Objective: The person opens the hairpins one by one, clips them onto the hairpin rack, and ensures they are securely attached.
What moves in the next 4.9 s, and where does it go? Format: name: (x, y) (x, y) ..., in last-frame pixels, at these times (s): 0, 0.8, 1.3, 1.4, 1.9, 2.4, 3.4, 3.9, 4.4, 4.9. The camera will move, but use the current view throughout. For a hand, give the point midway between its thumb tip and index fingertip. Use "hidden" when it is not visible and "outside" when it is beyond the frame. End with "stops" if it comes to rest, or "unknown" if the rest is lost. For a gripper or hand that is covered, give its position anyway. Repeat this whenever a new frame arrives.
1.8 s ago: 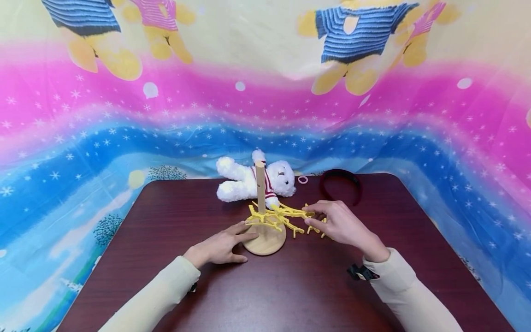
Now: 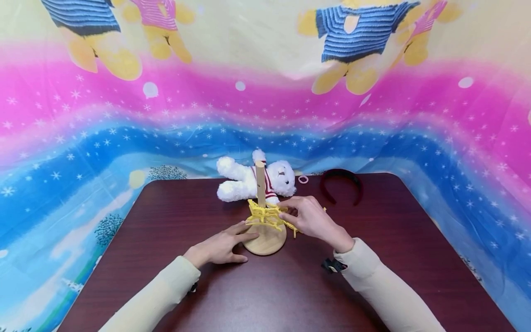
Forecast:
right hand: (280, 212) (281, 211) (283, 212) (283, 211) (301, 211) (317, 214) (329, 231) (334, 230) (335, 234) (336, 234)

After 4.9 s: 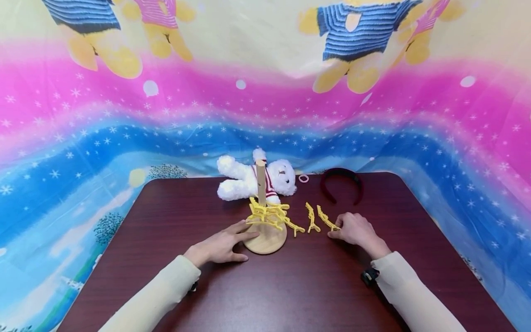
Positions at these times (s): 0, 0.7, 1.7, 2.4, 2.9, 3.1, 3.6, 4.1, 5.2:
yellow hair clip: (327, 219) (328, 216) (317, 201) (302, 198) (289, 200) (285, 201) (275, 202) (266, 200) (268, 198)
right hand: (337, 234) (339, 223) (329, 210) (318, 206) (308, 208) (305, 207) (294, 205) (285, 203) (282, 200)

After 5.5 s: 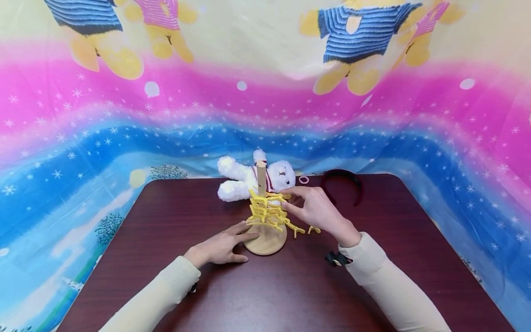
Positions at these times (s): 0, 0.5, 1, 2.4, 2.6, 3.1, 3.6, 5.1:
yellow hair clip: (314, 229) (314, 229) (314, 229) (311, 218) (311, 217) (310, 217) (311, 216) (311, 203)
right hand: (283, 201) (289, 201) (304, 204) (315, 227) (315, 228) (318, 229) (320, 232) (322, 211)

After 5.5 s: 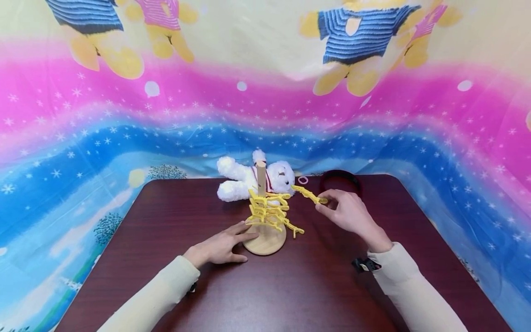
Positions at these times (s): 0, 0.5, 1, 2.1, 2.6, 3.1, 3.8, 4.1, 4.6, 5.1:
yellow hair clip: (309, 194) (304, 189) (294, 190) (276, 191) (269, 191) stops
right hand: (320, 204) (317, 200) (310, 202) (288, 197) (285, 195) (283, 197) (285, 197) (290, 197) (301, 200) (303, 212)

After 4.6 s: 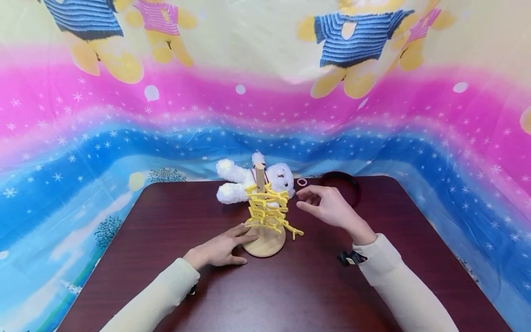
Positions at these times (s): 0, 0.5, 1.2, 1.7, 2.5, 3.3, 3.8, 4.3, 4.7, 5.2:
yellow hair clip: (290, 228) (290, 228) (289, 227) (289, 227) (290, 225) (293, 216) (297, 204) (303, 191) (302, 185) (292, 188)
right hand: (300, 202) (302, 213) (298, 229) (298, 233) (301, 235) (306, 222) (310, 210) (317, 197) (318, 193) (311, 194)

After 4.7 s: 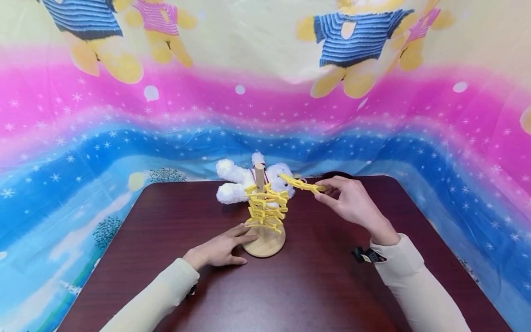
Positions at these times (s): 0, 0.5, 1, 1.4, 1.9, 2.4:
yellow hair clip: (302, 184) (292, 188) (280, 187) (271, 187) (263, 188) (266, 187)
right hand: (318, 193) (310, 194) (299, 193) (291, 191) (284, 190) (283, 190)

